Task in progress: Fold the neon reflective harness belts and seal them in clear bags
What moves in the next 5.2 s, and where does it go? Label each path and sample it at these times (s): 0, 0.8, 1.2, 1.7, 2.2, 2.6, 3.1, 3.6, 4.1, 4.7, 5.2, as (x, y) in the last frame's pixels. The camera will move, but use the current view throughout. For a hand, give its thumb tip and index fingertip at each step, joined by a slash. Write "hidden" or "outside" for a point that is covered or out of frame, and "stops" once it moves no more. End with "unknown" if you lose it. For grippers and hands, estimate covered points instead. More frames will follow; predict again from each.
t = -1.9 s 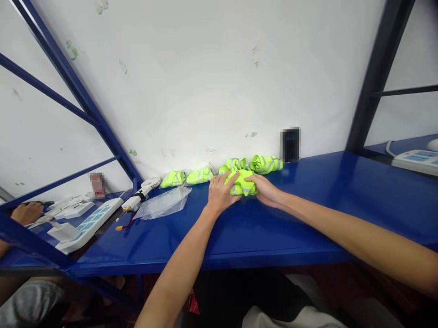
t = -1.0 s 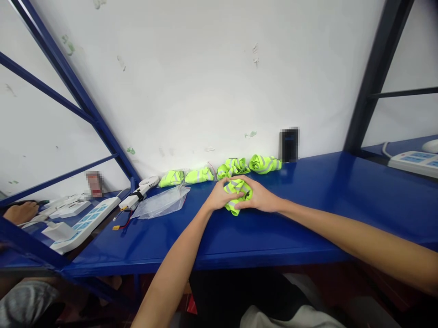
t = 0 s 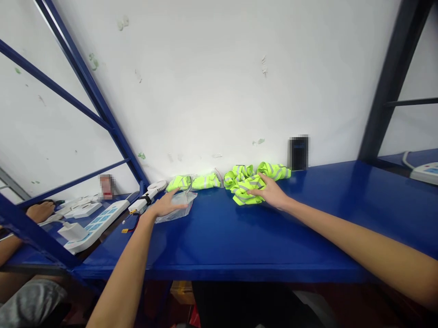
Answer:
neon reflective harness belt: (249, 191) (249, 194) (256, 178) (257, 182) (259, 182) (254, 187) (256, 188) (251, 185) (250, 184) (249, 190) (246, 193)
clear plastic bag: (175, 204) (179, 197) (217, 181) (215, 186) (216, 189) (217, 193) (225, 186) (221, 186) (224, 191) (232, 192) (233, 193)
left hand: (191, 197)/(183, 186) (194, 194)/(191, 182) (244, 193)/(240, 168) (248, 196)/(245, 174) (251, 199)/(246, 174) (251, 204)/(248, 178) (247, 202)/(236, 171) (255, 203)/(243, 170) (258, 196)/(244, 172) (261, 207)/(249, 176) (255, 197)/(250, 175)
right hand: (248, 190)/(254, 170) (250, 191)/(254, 186) (259, 172)/(264, 168) (259, 177)/(262, 173) (260, 178)/(263, 174) (255, 183)/(257, 179) (257, 183)/(258, 179) (255, 187)/(254, 181) (250, 183)/(249, 180) (251, 177)/(251, 181) (251, 176)/(247, 184)

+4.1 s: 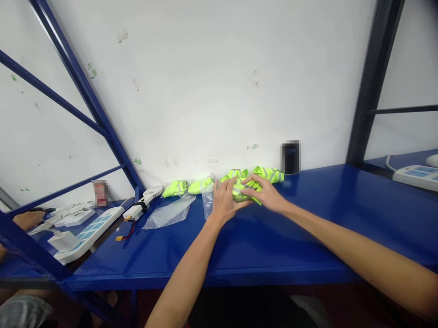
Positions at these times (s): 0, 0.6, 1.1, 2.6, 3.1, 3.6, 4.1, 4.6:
neon reflective harness belt: (244, 190) (243, 197) (241, 199) (230, 198) (230, 197) (228, 201) (228, 202) (225, 201)
clear plastic bag: (218, 198) (226, 199) (228, 200) (219, 198) (224, 198) stops
left hand: (252, 202)/(238, 179) (256, 213)/(243, 182) (249, 203)/(244, 181) (240, 201)/(234, 185) (248, 208)/(240, 188) (248, 207)/(247, 192) (248, 211)/(249, 187) (234, 197)/(232, 190)
right hand: (244, 190)/(243, 187) (244, 183)/(245, 187) (245, 183)/(242, 190) (239, 202)/(233, 194) (237, 200)/(242, 200) (242, 203)/(246, 205) (247, 205)/(248, 205) (239, 204)/(238, 206)

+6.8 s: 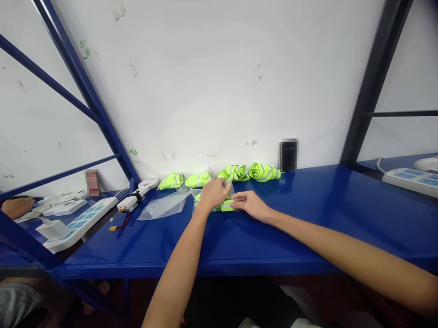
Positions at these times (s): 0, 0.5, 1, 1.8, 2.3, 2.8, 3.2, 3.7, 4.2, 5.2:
left hand: (227, 185)/(225, 189) (229, 186)/(228, 189) (234, 197)/(231, 191) (233, 195)/(227, 185) (235, 192)/(227, 182) (235, 191)/(232, 192) (235, 189)/(233, 193) (235, 189)/(233, 193) (235, 189)/(231, 193) (232, 182)/(231, 186)
right hand: (229, 205)/(229, 203) (229, 203)/(232, 204) (233, 201)/(236, 203) (235, 195)/(238, 197) (235, 196)/(235, 198) (234, 196)/(232, 198) (236, 196)/(233, 199) (235, 195)/(234, 199) (235, 197)/(234, 199) (234, 192)/(233, 194)

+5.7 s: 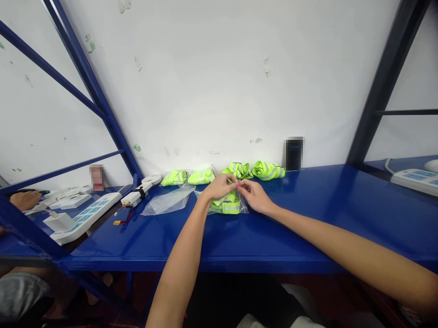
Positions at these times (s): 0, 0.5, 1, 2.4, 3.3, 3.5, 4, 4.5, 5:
neon reflective harness belt: (224, 201) (221, 199) (222, 198) (228, 198) (230, 196) (233, 195) (232, 195) (201, 163) (195, 168)
clear plastic bag: (224, 199) (221, 196) (222, 195) (225, 196) (229, 194) (231, 193) (229, 193) (206, 163) (199, 167)
left hand: (240, 184)/(238, 187) (232, 177)/(232, 181) (230, 176)/(230, 179) (232, 174)/(232, 176) (233, 171)/(232, 175) (235, 173)/(234, 177) (234, 173)/(233, 173) (216, 174)/(212, 167) (208, 177)/(208, 175)
right hand: (237, 187)/(235, 190) (239, 198)/(240, 201) (238, 197)/(239, 200) (240, 185)/(245, 194) (239, 181)/(247, 194) (241, 183)/(247, 194) (242, 186)/(241, 192) (221, 160)/(219, 164) (237, 188)/(235, 179)

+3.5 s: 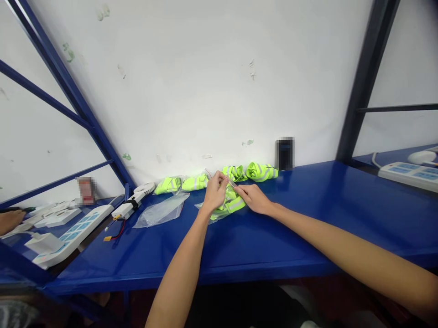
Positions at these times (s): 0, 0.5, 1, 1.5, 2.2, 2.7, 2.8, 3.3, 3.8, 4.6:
neon reflective harness belt: (227, 202) (225, 202) (193, 170) (187, 175) stops
clear plastic bag: (224, 200) (223, 200) (198, 170) (191, 174) stops
neon reflective harness belt: (233, 173) (233, 173) (233, 173) (228, 180) (238, 202) (246, 208) (244, 207) (242, 205) (238, 219) (235, 252)
left hand: (228, 179)/(226, 182) (226, 179)/(225, 178) (209, 181)/(204, 174) (202, 184)/(201, 181) (229, 194)/(227, 189) (236, 201)/(234, 183) (238, 204)/(235, 183) (225, 182)/(228, 185) (220, 185)/(226, 183) (222, 180)/(221, 187)
right hand: (234, 189)/(241, 199) (235, 192)/(235, 198) (213, 165)/(212, 169) (231, 192)/(229, 184) (245, 195)/(234, 180) (241, 183)/(240, 180) (241, 182)/(241, 179) (244, 197)/(234, 177) (243, 183)/(242, 180) (239, 201)/(235, 175)

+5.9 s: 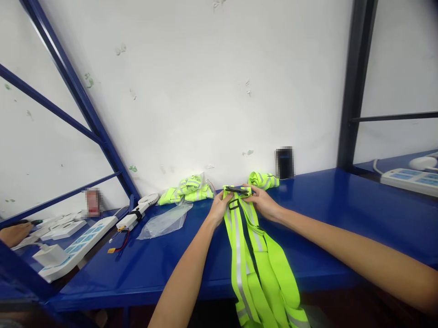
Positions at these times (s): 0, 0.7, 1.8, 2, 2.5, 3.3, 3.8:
neon reflective harness belt: (257, 255) (257, 256) (261, 261) (251, 263) (251, 258) (247, 232) (235, 222)
right hand: (244, 200)/(241, 185) (256, 198)/(248, 185) (246, 192)/(241, 193) (245, 190)/(244, 194) (241, 197)/(239, 186) (243, 193)/(242, 184) (245, 200)/(238, 186)

